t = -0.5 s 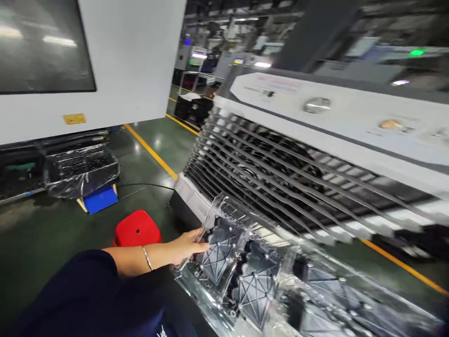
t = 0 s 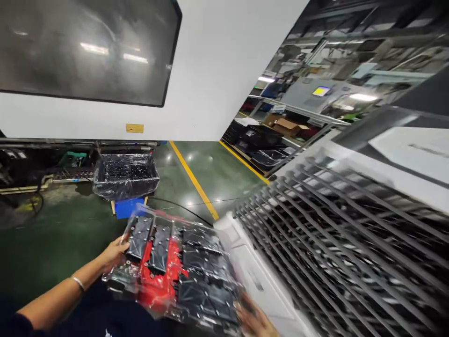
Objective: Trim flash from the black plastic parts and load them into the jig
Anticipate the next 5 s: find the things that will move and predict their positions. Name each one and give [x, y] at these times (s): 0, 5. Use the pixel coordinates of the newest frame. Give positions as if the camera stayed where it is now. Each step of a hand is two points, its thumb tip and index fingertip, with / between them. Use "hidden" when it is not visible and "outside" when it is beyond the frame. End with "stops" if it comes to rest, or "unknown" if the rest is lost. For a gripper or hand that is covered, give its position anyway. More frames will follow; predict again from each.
clear tray filled with black parts: [179, 270] [141, 166]
left hand: [133, 241]/[131, 234] [134, 173]/[138, 176]
right hand: [225, 282]/[227, 275] [126, 270]/[120, 271]

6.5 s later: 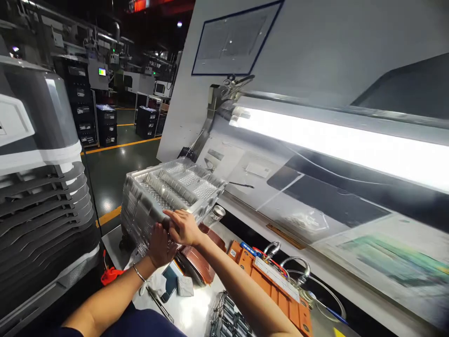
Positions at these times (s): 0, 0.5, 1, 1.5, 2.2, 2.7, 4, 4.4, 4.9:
clear plastic compartment tray: [175, 187] [167, 187] [169, 189] [173, 190] [175, 190] [170, 184] [182, 126] [167, 185] [156, 178]
left hand: [173, 247]/[163, 234] [174, 256]/[172, 239] [175, 256]/[173, 243] [154, 237]/[158, 229] [150, 231]/[151, 222] [153, 231]/[153, 223] [168, 259]/[170, 239] [150, 241]/[143, 222] [168, 222]/[171, 212]
right hand: [170, 226]/[161, 214] [200, 195]/[194, 189] [170, 224]/[161, 214] [171, 224]/[166, 220] [169, 222]/[165, 218] [170, 219]/[164, 212] [191, 121]/[183, 129] [168, 221]/[171, 220] [200, 249]/[199, 240]

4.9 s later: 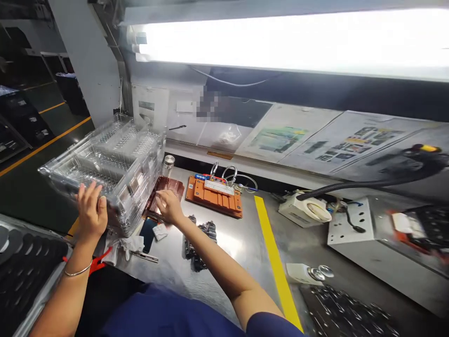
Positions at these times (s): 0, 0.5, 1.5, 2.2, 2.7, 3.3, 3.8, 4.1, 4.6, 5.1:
clear plastic compartment tray: [105, 157] [121, 146] stops
amber film strip: hidden [164, 217] [204, 216] [285, 234] [271, 219] [245, 195] [228, 189] stops
blue-handled jig lever: [250, 189] [250, 189] [250, 189] [250, 189] [258, 195] stops
left hand: [105, 200]/[104, 189] [159, 215]/[160, 227] [200, 223]/[201, 226] [167, 192]/[164, 187] [270, 202]/[269, 197] [229, 196]/[223, 200] [212, 190]/[208, 189] stops
right hand: [156, 201]/[154, 194] [171, 219]/[169, 220] [202, 221]/[199, 223] [277, 240]/[273, 244] [277, 235]/[268, 234] [257, 202]/[254, 205] [238, 198]/[241, 202] stops

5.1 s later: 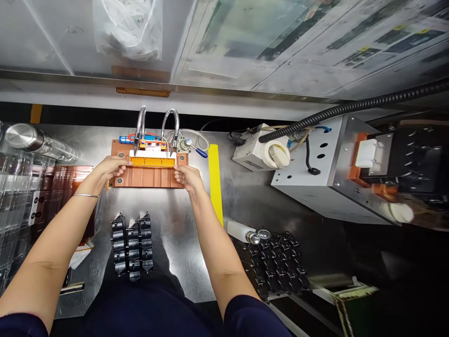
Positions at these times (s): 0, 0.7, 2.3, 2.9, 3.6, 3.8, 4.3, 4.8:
black ribbed plastic part: [146, 242] [152, 228] [148, 218] outside outside outside hidden hidden
amber film strip: hidden hidden hidden hidden [43, 252] [57, 237] [78, 309] outside
left hand: [135, 165]/[127, 164] [119, 185]/[119, 183] [121, 242]/[119, 235] unknown

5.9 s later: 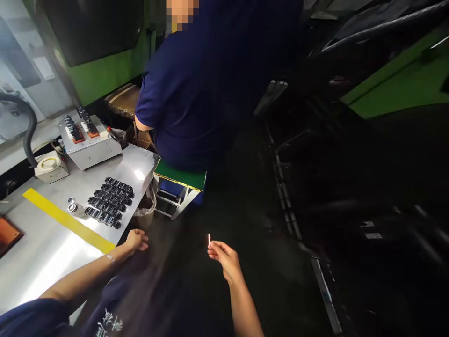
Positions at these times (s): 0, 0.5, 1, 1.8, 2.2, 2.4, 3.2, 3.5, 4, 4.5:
black ribbed plastic part: outside outside outside outside outside outside outside outside outside [2, 313]
amber film strip: [209, 242] [206, 247] [130, 249] [1, 274] outside outside outside outside outside outside
right hand: [209, 243]/[210, 243] [207, 251]/[207, 257] [132, 252]/[137, 251] [21, 266]/[24, 271] outside outside outside outside outside outside

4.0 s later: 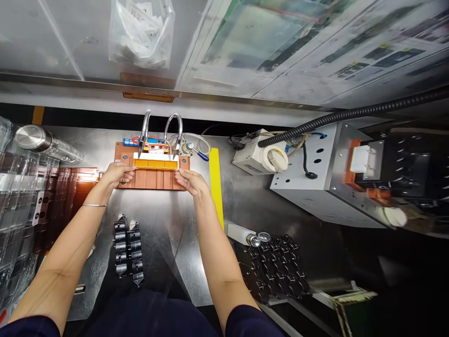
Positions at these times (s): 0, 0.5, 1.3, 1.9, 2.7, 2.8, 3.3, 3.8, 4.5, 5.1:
black ribbed plastic part: [135, 253] [140, 247] [156, 166] [156, 166] [153, 257] [133, 265] outside outside stops
amber film strip: hidden hidden hidden hidden hidden hidden hidden [57, 259] [35, 257] [32, 259]
blue-handled jig lever: [203, 156] [203, 156] [200, 155] [201, 145] stops
left hand: [137, 168]/[133, 170] [121, 182]/[119, 181] [149, 175]/[155, 172] [138, 168]/[130, 159] [114, 318]/[130, 318] outside unknown
right hand: [180, 169]/[182, 172] [143, 250]/[143, 240] [195, 165]/[197, 156] [184, 166]/[187, 156] outside/[117, 331] outside/[123, 327] [80, 287]/[72, 272] [81, 251]/[75, 240] [37, 273]/[40, 271] [45, 272]/[43, 279]

